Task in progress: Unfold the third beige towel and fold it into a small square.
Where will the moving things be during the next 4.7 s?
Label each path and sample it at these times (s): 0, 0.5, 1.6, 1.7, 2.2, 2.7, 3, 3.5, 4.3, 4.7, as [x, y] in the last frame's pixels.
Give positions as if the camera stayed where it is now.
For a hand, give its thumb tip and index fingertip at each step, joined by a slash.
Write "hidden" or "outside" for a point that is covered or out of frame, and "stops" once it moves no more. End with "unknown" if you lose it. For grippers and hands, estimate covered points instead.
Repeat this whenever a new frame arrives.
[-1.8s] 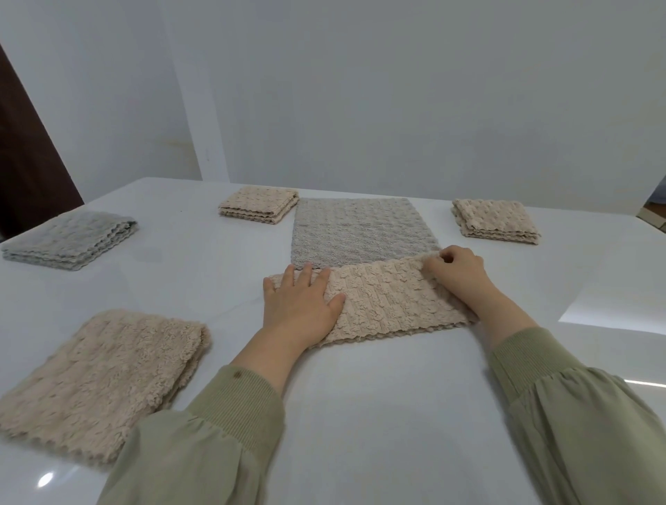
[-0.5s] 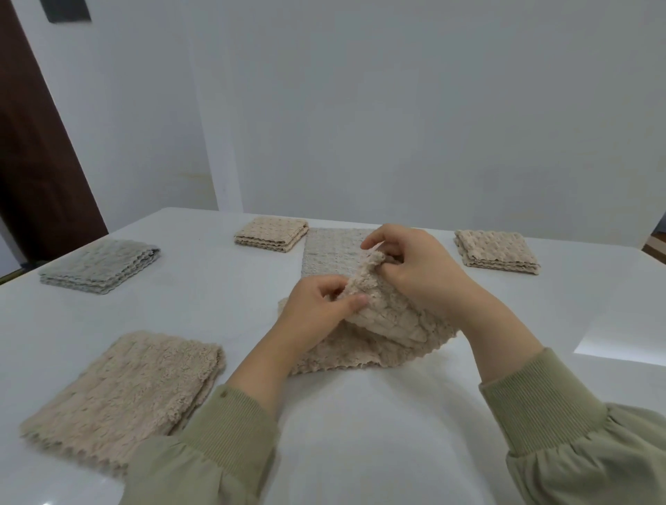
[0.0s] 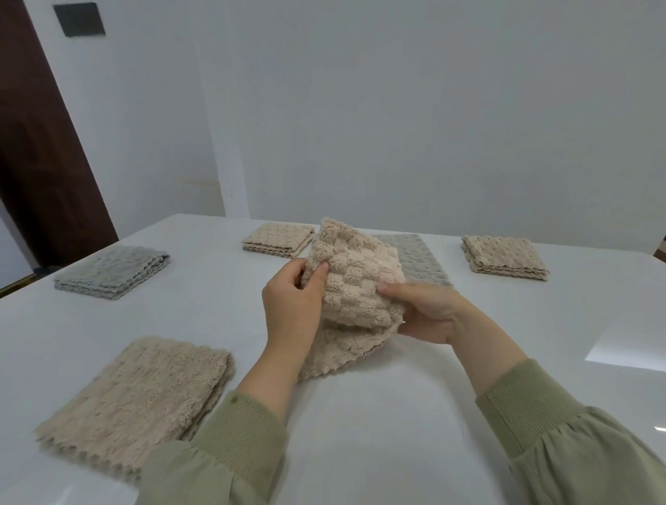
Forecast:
beige towel: [352, 297] [400, 345] [372, 341] [372, 343] [373, 343] [374, 351] [374, 352] [374, 353] stops
left hand: [326, 263]/[312, 290] [338, 253]/[352, 253] [311, 323]/[330, 298] [312, 310]/[322, 297] [335, 325]/[326, 296] [340, 359]/[347, 329] [339, 368]/[348, 336] [341, 370]/[352, 341] [360, 351]/[353, 314] [357, 318]/[359, 310]
right hand: [369, 289]/[361, 291] [387, 248]/[381, 258] [397, 314]/[395, 300] [402, 319]/[398, 303] [414, 320]/[408, 300] [431, 352]/[417, 330] [428, 356]/[411, 337] [427, 358]/[411, 341] [382, 321]/[378, 295] [378, 336]/[379, 310]

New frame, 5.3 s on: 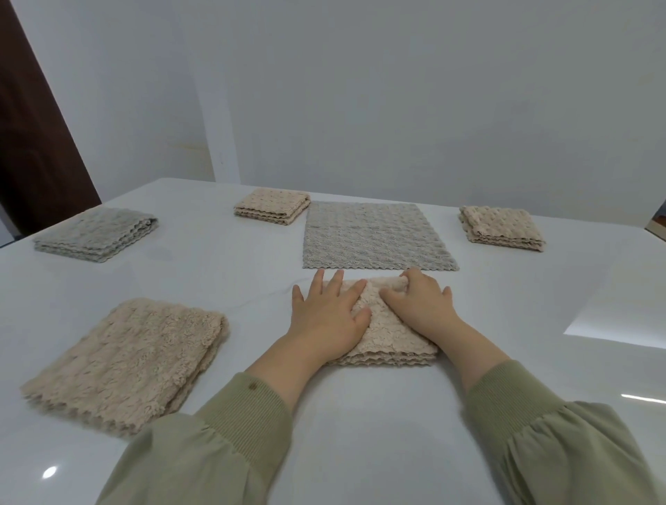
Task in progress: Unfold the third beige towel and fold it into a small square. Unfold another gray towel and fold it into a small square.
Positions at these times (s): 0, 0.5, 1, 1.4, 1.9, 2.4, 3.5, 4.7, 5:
beige towel: [379, 320] [378, 311] [360, 292] [348, 281] [347, 273] [363, 312] outside outside outside
left hand: [367, 304]/[363, 275] [369, 296]/[318, 242] [344, 276]/[336, 264] [338, 263]/[330, 254] [340, 262]/[336, 259] [348, 298]/[343, 293] [665, 299]/[647, 289] [430, 273]/[423, 256] [334, 277]/[337, 250]
right hand: [383, 287]/[398, 282] [398, 282]/[406, 257] [377, 278]/[365, 279] [364, 271]/[366, 266] [360, 271]/[368, 272] [385, 307]/[393, 305] outside [475, 272]/[467, 250] [379, 275]/[384, 253]

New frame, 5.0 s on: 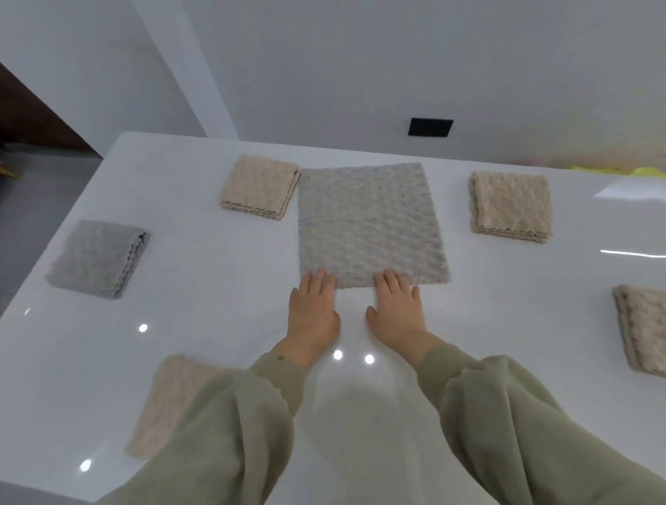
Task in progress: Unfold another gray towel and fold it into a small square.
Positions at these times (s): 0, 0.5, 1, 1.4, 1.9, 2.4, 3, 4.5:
gray towel: [368, 223] [366, 226] [366, 227] [366, 263] [353, 282] [350, 289] [359, 302] [334, 282]
left hand: [329, 307]/[331, 270] [331, 273]/[332, 269] [331, 271]/[329, 275] [330, 300]/[331, 314] [291, 322]/[287, 317] [324, 324]/[327, 324] [279, 315]/[266, 288] [314, 300]/[311, 279]
right hand: [370, 303]/[377, 269] [373, 285]/[377, 282] [375, 273]/[377, 272] [374, 302]/[374, 296] [409, 335]/[395, 316] [390, 321]/[381, 322] [433, 295]/[442, 272] [382, 307]/[382, 300]

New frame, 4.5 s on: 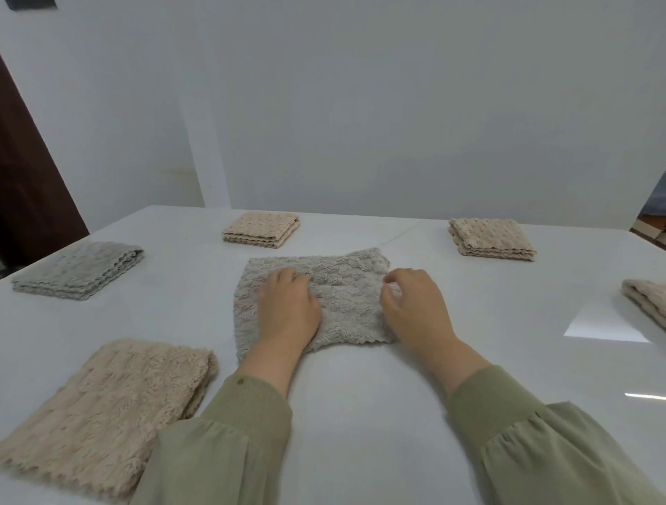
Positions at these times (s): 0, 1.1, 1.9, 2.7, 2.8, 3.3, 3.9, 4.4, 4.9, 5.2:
gray towel: [331, 300] [344, 333] [361, 342] [361, 345] [360, 343] [357, 343] [360, 336] [361, 297] [371, 304] [371, 303]
left hand: [310, 289]/[307, 275] [321, 300]/[326, 328] [292, 292]/[283, 282] [299, 267]/[302, 259] [292, 270]/[297, 267] [288, 279]/[282, 247] [267, 260]/[276, 254] [295, 270]/[298, 269] [294, 314]/[304, 308] [293, 300]/[305, 292]
right hand: [385, 285]/[384, 284] [374, 310]/[387, 340] [406, 280]/[411, 276] [415, 294]/[409, 254] [422, 291]/[421, 248] [401, 287]/[399, 266] [430, 267]/[425, 256] [433, 260]/[427, 265] [463, 299]/[451, 290] [461, 288]/[451, 280]

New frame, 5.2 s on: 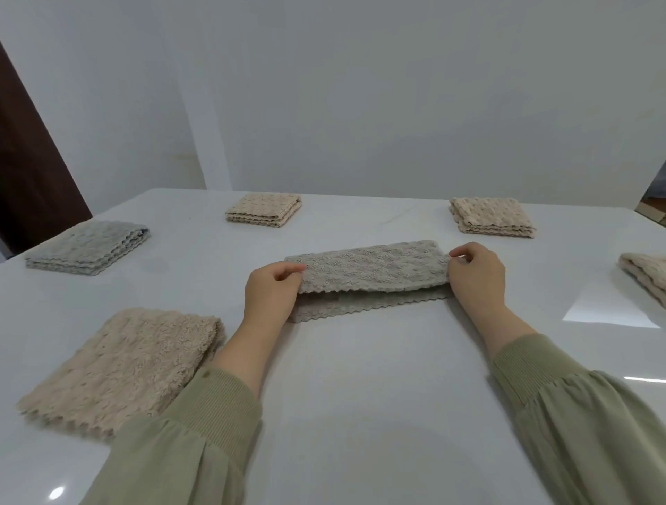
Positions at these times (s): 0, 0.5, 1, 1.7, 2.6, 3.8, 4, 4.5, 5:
left hand: [296, 273]/[307, 265] [296, 285]/[309, 277] [287, 287]/[303, 277] [345, 307]/[338, 299] [340, 305]/[341, 303] [334, 274]/[315, 253] [333, 274]/[315, 253] [362, 278]/[348, 252] [362, 279]/[348, 253]
right hand: [459, 261]/[450, 254] [466, 264]/[453, 256] [449, 251]/[442, 248] [407, 274]/[406, 273] [392, 290]/[397, 304] [391, 257]/[395, 242] [408, 257]/[411, 240] [421, 250]/[413, 240] [421, 246]/[424, 243]

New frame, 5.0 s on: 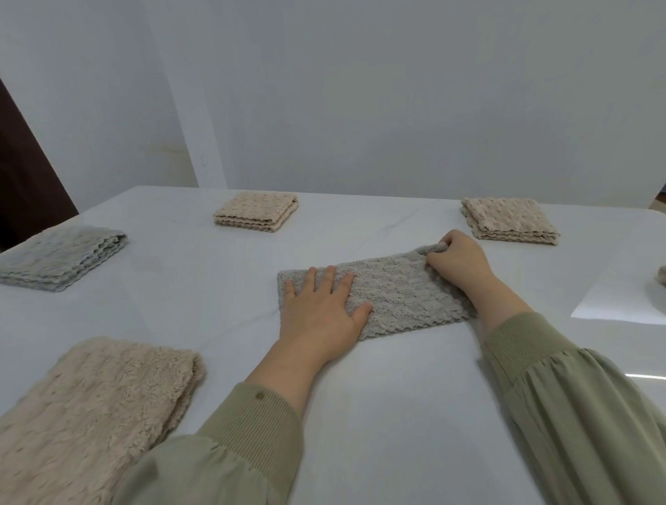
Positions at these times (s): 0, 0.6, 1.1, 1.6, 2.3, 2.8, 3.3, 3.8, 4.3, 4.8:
gray towel: [379, 295] [374, 293] [385, 289] [338, 260] [369, 335] [358, 295] [358, 320] [354, 324] [354, 329] [354, 332]
left hand: [367, 298]/[351, 266] [356, 269]/[353, 225] [357, 263]/[342, 286] [298, 230]/[295, 261] [316, 255]/[312, 274] [311, 248]/[322, 248] [299, 298]/[318, 289] [303, 318]/[301, 292] [310, 342]/[319, 309] [294, 292]/[307, 289]
right hand: [433, 256]/[436, 252] [347, 246]/[352, 240] [361, 241]/[362, 228] [354, 257]/[356, 266] [382, 273]/[394, 274] [389, 260]/[379, 250] [379, 301]/[377, 280] [411, 339]/[390, 318] [421, 361]/[399, 349] [397, 299]/[401, 320]

